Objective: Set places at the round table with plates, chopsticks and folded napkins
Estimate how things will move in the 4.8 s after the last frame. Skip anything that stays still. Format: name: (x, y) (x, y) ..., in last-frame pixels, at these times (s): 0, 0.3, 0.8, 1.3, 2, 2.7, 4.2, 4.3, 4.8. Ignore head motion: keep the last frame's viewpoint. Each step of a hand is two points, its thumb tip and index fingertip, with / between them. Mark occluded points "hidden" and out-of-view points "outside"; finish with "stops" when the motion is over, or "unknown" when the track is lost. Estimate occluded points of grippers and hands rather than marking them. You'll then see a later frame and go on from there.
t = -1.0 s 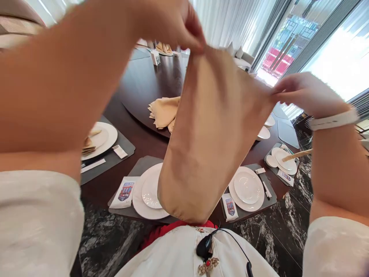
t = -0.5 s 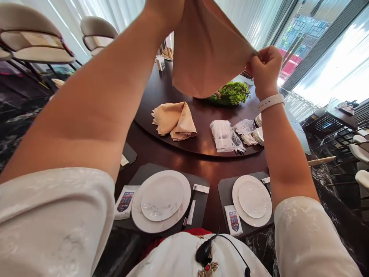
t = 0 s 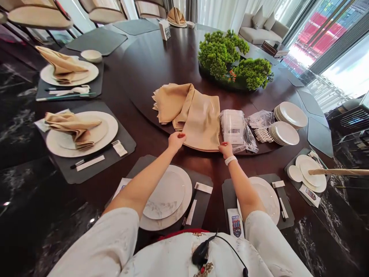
tan cloth napkin: (202, 122) (201, 124) (203, 120) (206, 126) (204, 125) (204, 128) (205, 138) (205, 138) (204, 135)
left hand: (186, 136)/(185, 133) (186, 143)/(180, 131) (183, 138)/(187, 132) (188, 148)/(188, 147) (188, 140)/(185, 127) (185, 142)/(186, 140) (191, 153)/(189, 142) (190, 152)/(189, 142) (185, 145)/(188, 140)
right hand: (217, 145)/(220, 141) (216, 150)/(219, 142) (220, 146)/(217, 147) (225, 150)/(225, 151) (221, 145)/(220, 140) (222, 149)/(218, 150) (220, 147)/(220, 144) (221, 148)/(221, 145) (224, 148)/(221, 143)

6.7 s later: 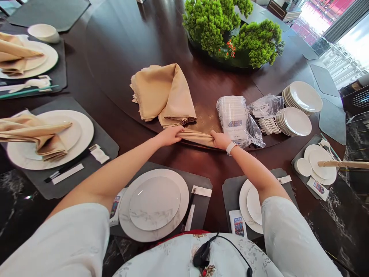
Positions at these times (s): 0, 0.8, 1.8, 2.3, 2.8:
tan cloth napkin: (196, 137) (204, 152) (198, 139) (196, 142) (213, 139)
left hand: (181, 139)/(184, 134) (204, 142)/(206, 139) (202, 141)/(203, 134) (196, 134)/(193, 131) (186, 124)/(189, 120)
right hand: (214, 140)/(211, 137) (215, 158)/(211, 154) (205, 136)/(208, 138) (200, 133)/(197, 129) (226, 123)/(226, 117)

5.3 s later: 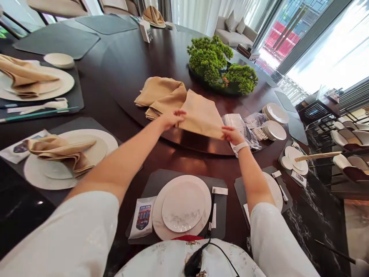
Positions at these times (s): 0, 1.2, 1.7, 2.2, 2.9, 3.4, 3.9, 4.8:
tan cloth napkin: (201, 115) (201, 127) (199, 128) (201, 128) (201, 135) (200, 134) (202, 142) (202, 138)
left hand: (187, 120)/(187, 114) (183, 146)/(182, 145) (186, 145)/(180, 136) (182, 143)/(184, 139) (186, 147)/(179, 143) (183, 146)/(185, 136) (182, 153)/(185, 152) (189, 142)/(191, 144)

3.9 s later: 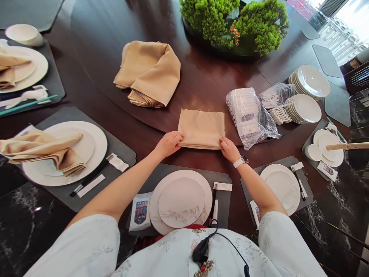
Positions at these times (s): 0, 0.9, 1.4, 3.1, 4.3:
tan cloth napkin: (201, 129) (202, 125) (202, 123) (188, 130) (191, 135)
left hand: (178, 144)/(181, 142) (186, 130)/(188, 133) (188, 135)/(189, 130) (202, 132)/(205, 124) (186, 132)/(190, 123)
right hand: (223, 147)/(219, 146) (218, 137)/(216, 138) (217, 129)/(215, 130) (200, 125)/(202, 129) (196, 127)/(196, 124)

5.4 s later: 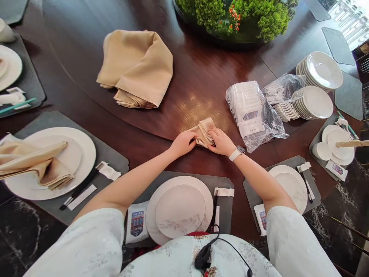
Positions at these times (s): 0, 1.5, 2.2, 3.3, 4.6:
tan cloth napkin: (204, 132) (207, 166) (295, 204) (282, 190) (286, 202)
left hand: (196, 141)/(199, 140) (195, 157)/(197, 150) (262, 194)/(262, 196) (272, 196)/(265, 190) (248, 177)/(247, 173)
right hand: (208, 145)/(206, 136) (215, 175)/(219, 171) (300, 210)/(303, 207) (300, 177)/(294, 177) (340, 216)/(331, 205)

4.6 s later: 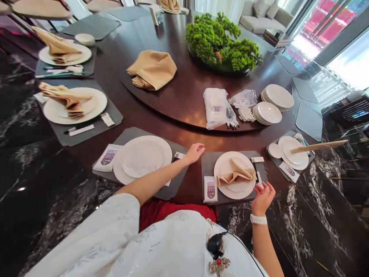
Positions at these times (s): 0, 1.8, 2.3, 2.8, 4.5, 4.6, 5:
tan cloth napkin: hidden outside outside hidden (143, 74) (150, 71) (167, 64)
right hand: (266, 186)/(266, 184) (101, 46)/(140, 24) unknown

